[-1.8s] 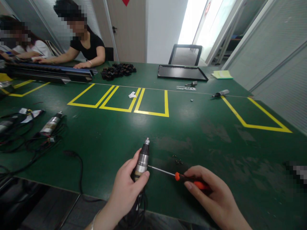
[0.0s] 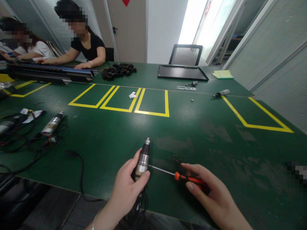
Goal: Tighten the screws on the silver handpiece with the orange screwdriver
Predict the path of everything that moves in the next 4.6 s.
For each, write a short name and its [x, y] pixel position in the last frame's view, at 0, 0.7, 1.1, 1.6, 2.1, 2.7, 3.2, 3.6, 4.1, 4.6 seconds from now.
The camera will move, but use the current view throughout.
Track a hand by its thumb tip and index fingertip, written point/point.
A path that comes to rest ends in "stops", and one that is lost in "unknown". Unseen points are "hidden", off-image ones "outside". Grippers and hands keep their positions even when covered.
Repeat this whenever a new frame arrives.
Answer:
right hand: [187, 180]/[181, 165] [184, 180]/[182, 173] [185, 181]/[177, 173] [185, 182]/[186, 176] [184, 181]/[181, 174] [194, 173]/[186, 161] [186, 178]/[184, 172] [192, 173]/[183, 171] [187, 180]/[183, 170] [189, 177]/[183, 168]

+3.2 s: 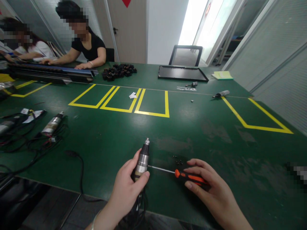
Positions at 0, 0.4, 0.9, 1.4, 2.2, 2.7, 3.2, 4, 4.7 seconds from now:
right hand: [185, 178]/[184, 173] [192, 174]/[182, 171] [186, 180]/[183, 170] [189, 177]/[182, 168] [188, 179]/[182, 168] [188, 178]/[178, 168] [188, 181]/[180, 171] [187, 178]/[180, 167] [188, 175]/[179, 165]

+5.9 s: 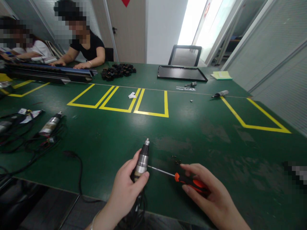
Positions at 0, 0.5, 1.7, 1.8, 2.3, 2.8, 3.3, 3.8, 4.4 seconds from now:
right hand: [185, 182]/[180, 166] [188, 177]/[179, 166] [188, 181]/[184, 162] [187, 181]/[183, 162] [189, 177]/[179, 166] [187, 181]/[182, 164] [188, 179]/[181, 163] [187, 178]/[180, 160] [185, 182]/[180, 164]

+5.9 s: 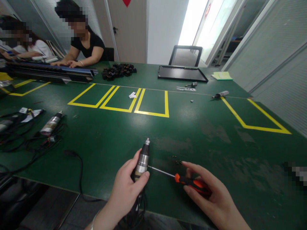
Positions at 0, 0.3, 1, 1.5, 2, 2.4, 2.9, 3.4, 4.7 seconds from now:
right hand: [186, 183]/[181, 164] [190, 177]/[179, 162] [189, 177]/[181, 156] [189, 180]/[184, 158] [192, 176]/[188, 153] [191, 180]/[193, 153] [190, 183]/[184, 177] [183, 182]/[179, 178] [186, 178]/[179, 166]

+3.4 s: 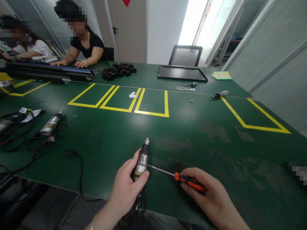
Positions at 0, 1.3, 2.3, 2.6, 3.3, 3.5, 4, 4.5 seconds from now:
right hand: [182, 181]/[179, 177] [186, 177]/[179, 165] [188, 176]/[179, 163] [189, 182]/[182, 166] [183, 185]/[179, 176] [193, 176]/[182, 170] [185, 181]/[180, 170] [187, 179]/[183, 162]

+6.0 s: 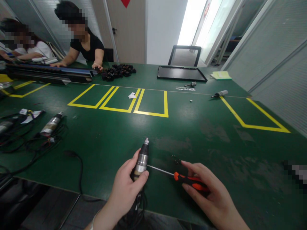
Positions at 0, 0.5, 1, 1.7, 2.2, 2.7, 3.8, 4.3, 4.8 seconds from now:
right hand: [186, 181]/[181, 163] [188, 178]/[180, 161] [186, 180]/[178, 161] [185, 180]/[181, 161] [188, 178]/[182, 160] [189, 172]/[183, 155] [188, 177]/[183, 160] [188, 173]/[179, 160] [186, 181]/[181, 162]

